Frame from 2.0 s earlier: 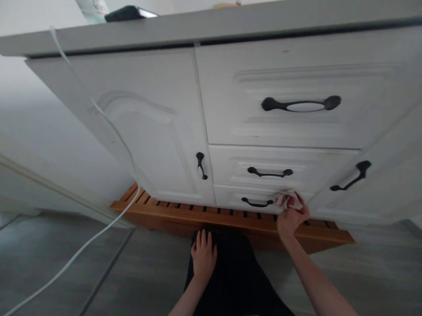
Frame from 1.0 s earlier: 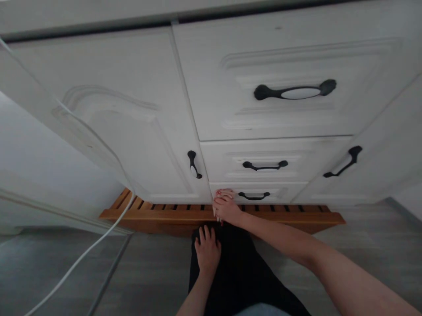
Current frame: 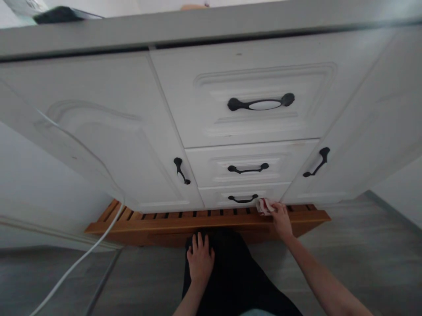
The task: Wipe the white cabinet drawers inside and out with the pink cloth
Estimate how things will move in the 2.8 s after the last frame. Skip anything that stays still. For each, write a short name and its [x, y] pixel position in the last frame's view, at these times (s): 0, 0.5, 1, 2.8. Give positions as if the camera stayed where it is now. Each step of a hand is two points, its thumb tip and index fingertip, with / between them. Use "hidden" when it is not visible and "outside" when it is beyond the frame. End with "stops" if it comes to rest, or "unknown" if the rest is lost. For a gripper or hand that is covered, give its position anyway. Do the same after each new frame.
pink cloth with red pattern: [264, 206] [204, 190] [207, 215] [290, 245]
left hand: [208, 249]/[207, 236] [208, 248]/[206, 236] [207, 247]/[206, 234] [306, 280]/[284, 240]
right hand: [275, 212]/[266, 206] [202, 199]/[200, 196] [200, 221]/[201, 220] [301, 244]/[289, 236]

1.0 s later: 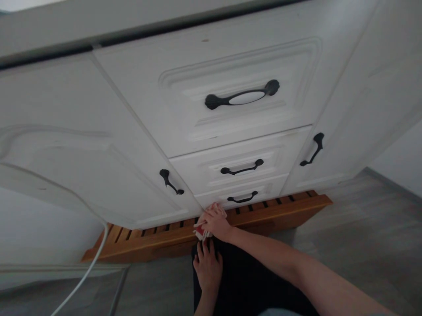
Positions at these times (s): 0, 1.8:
pink cloth with red pattern: [208, 220] [296, 240]
left hand: [214, 253]/[211, 240] [318, 276]/[290, 234]
right hand: [202, 228]/[203, 227] [307, 238]/[293, 229]

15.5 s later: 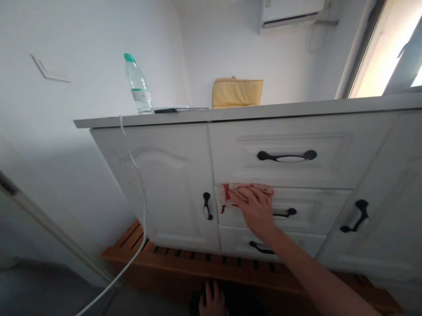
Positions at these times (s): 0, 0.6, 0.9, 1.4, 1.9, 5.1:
pink cloth with red pattern: [243, 195] [279, 205] [318, 220] [255, 203] [231, 228] [228, 249]
white drawer with black handle: [265, 245] [265, 245] [265, 245] [265, 245] [265, 245] outside
left hand: [225, 310]/[224, 292] [221, 310]/[221, 292] [219, 311]/[222, 292] [225, 311]/[223, 292] [224, 310]/[222, 293] outside
right hand: [242, 203]/[230, 193] [282, 208]/[267, 206] [332, 230]/[312, 217] [268, 214]/[256, 197] [224, 234]/[214, 227] [228, 254]/[222, 244]

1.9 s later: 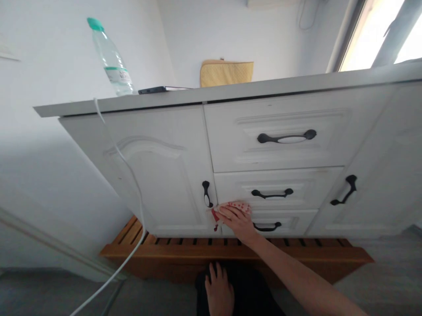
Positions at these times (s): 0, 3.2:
pink cloth with red pattern: [231, 212] [229, 231]
white drawer with black handle: [265, 224] [288, 308]
left hand: [228, 282]/[225, 268] outside
right hand: [224, 218]/[215, 213] [229, 235]/[223, 227]

